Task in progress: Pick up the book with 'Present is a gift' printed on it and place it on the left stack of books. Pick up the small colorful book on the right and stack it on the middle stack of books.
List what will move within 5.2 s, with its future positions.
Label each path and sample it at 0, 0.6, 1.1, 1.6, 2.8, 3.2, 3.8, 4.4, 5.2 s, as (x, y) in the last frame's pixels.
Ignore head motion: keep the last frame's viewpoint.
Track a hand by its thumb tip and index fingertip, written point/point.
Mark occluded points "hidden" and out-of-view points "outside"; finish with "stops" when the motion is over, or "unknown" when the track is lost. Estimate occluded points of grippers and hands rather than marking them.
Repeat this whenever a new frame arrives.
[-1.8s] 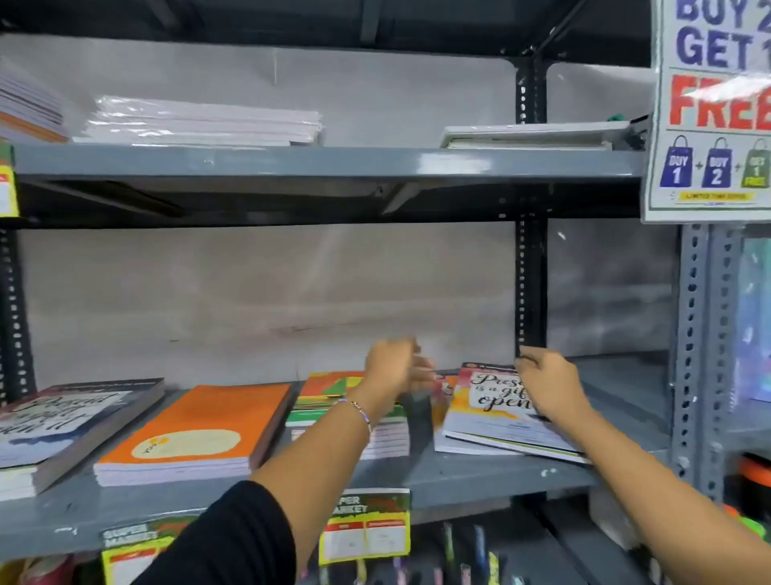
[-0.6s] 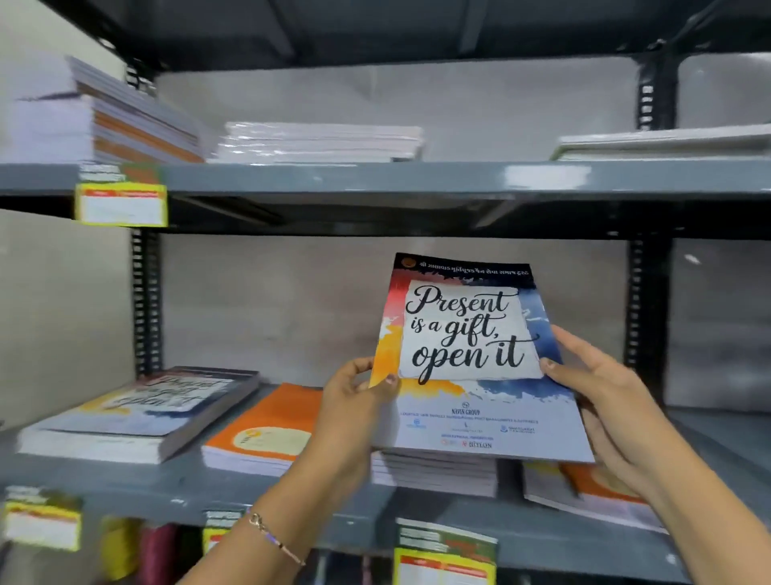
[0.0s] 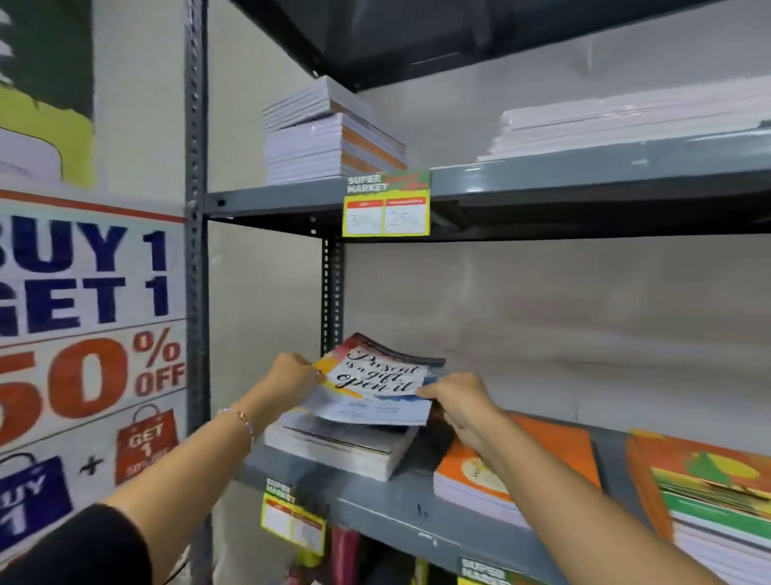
'Present is a gift' book: (376, 378) (356, 404) (354, 404) (356, 406) (437, 422) stops
left hand: (316, 377)/(317, 382) (306, 396)/(297, 411) (287, 441)/(284, 413) (285, 435)/(284, 413) (680, 411)/(713, 412) outside outside outside outside
right hand: (415, 398)/(423, 393) (393, 424)/(403, 422) (375, 458)/(394, 416) (375, 454)/(383, 437) outside outside outside outside outside

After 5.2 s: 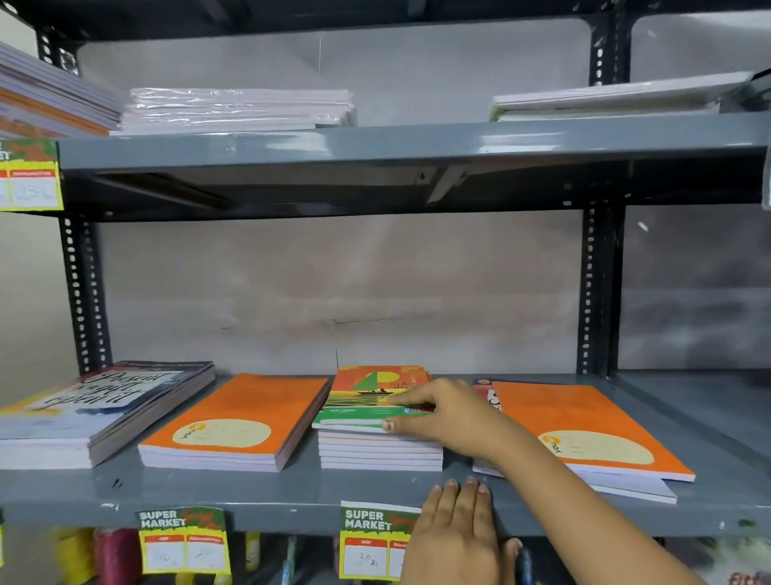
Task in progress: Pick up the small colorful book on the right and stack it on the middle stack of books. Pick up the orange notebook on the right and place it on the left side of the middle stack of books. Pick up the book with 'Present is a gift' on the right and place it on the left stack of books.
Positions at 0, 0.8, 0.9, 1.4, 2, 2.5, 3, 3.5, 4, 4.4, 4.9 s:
orange notebook: (578, 426) (578, 426) (578, 426) (578, 426) (590, 426) (584, 361) (364, 311) (235, 400) (234, 410) stops
'Present is a gift' book: (608, 486) (608, 486) (608, 486) (608, 486) (608, 486) (608, 486) (608, 486) (608, 486) (608, 486) (608, 486) (559, 434)
left hand: (514, 574)/(476, 520) outside/(481, 524) (510, 581)/(477, 519) (512, 579)/(484, 520) (546, 418)/(537, 414) (523, 408)/(520, 382) (291, 364)/(290, 335) (177, 398)/(190, 394) (177, 399)/(187, 393) (366, 364)/(375, 350) (531, 433)/(521, 432)
right hand: (382, 423)/(384, 395) (387, 422)/(387, 396) (408, 408)/(405, 380) (413, 429)/(400, 404) (628, 439)/(675, 441) (653, 386)/(642, 377) (423, 342)/(421, 328) (265, 403)/(288, 400) (283, 407)/(277, 422) (529, 389)/(525, 404) (572, 450)/(616, 437)

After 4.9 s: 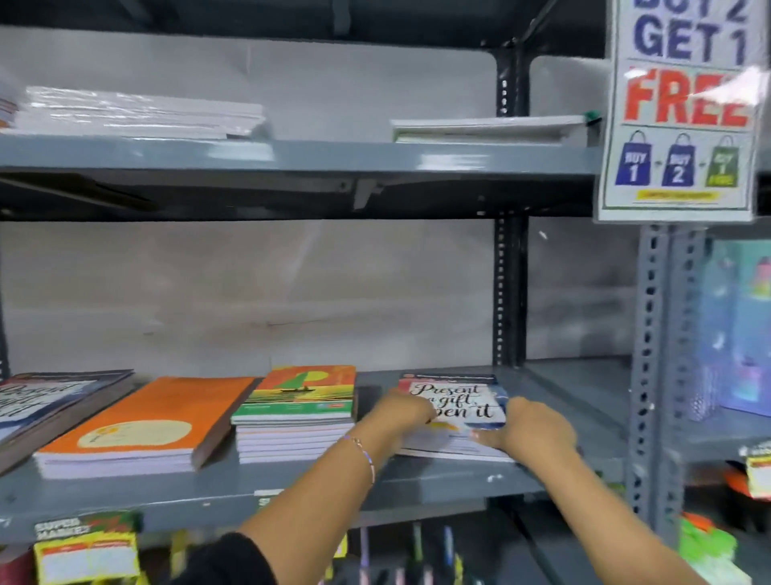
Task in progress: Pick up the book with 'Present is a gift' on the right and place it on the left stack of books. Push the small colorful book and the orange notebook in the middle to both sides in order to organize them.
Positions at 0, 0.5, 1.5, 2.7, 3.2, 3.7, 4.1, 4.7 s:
small colorful sailboat book: (304, 393) (304, 393) (304, 393) (304, 393) (310, 389) (315, 390) (318, 389) (323, 390)
'Present is a gift' book: (453, 413) (471, 375) (14, 355) outside stops
left hand: (434, 415)/(427, 415) (417, 388)/(411, 376) outside (87, 404)/(91, 395) (247, 407)/(245, 386) (246, 418)/(248, 399) (247, 418)/(249, 405) (245, 420)/(246, 399)
right hand: (468, 428)/(506, 414) (505, 413)/(531, 413) (94, 369)/(89, 362) (207, 381)/(204, 374) (326, 416)/(337, 387) (336, 423)/(339, 390) (334, 418)/(337, 389) (334, 421)/(331, 402)

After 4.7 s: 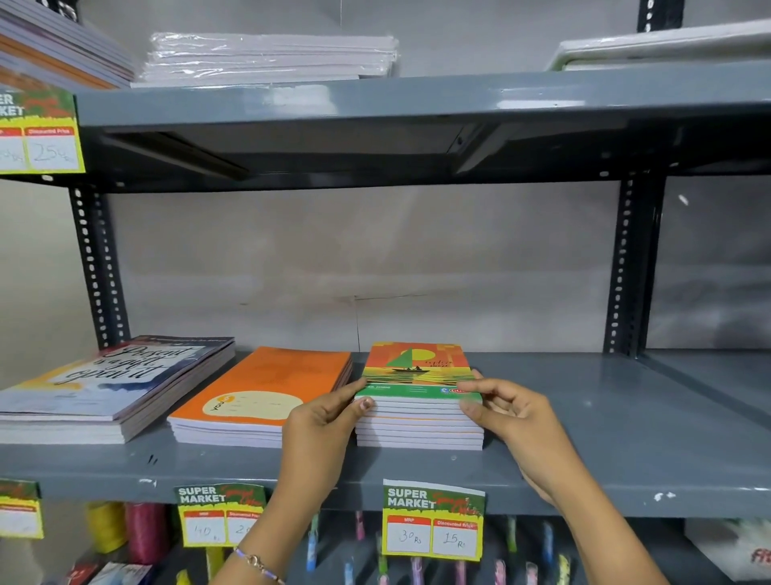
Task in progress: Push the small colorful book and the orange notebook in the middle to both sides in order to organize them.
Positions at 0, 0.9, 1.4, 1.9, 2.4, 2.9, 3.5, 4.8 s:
small colorful sailboat book: (418, 370) (442, 366) stops
left hand: (365, 402)/(364, 379) (192, 423)/(185, 404) (188, 426)/(185, 404) outside outside outside outside outside
right hand: (462, 411)/(457, 390) (283, 439)/(301, 402) (284, 433)/(296, 405) (68, 420)/(87, 384) (83, 405)/(105, 391) (84, 401)/(106, 384) (90, 417)/(106, 364) (87, 399)/(101, 402)

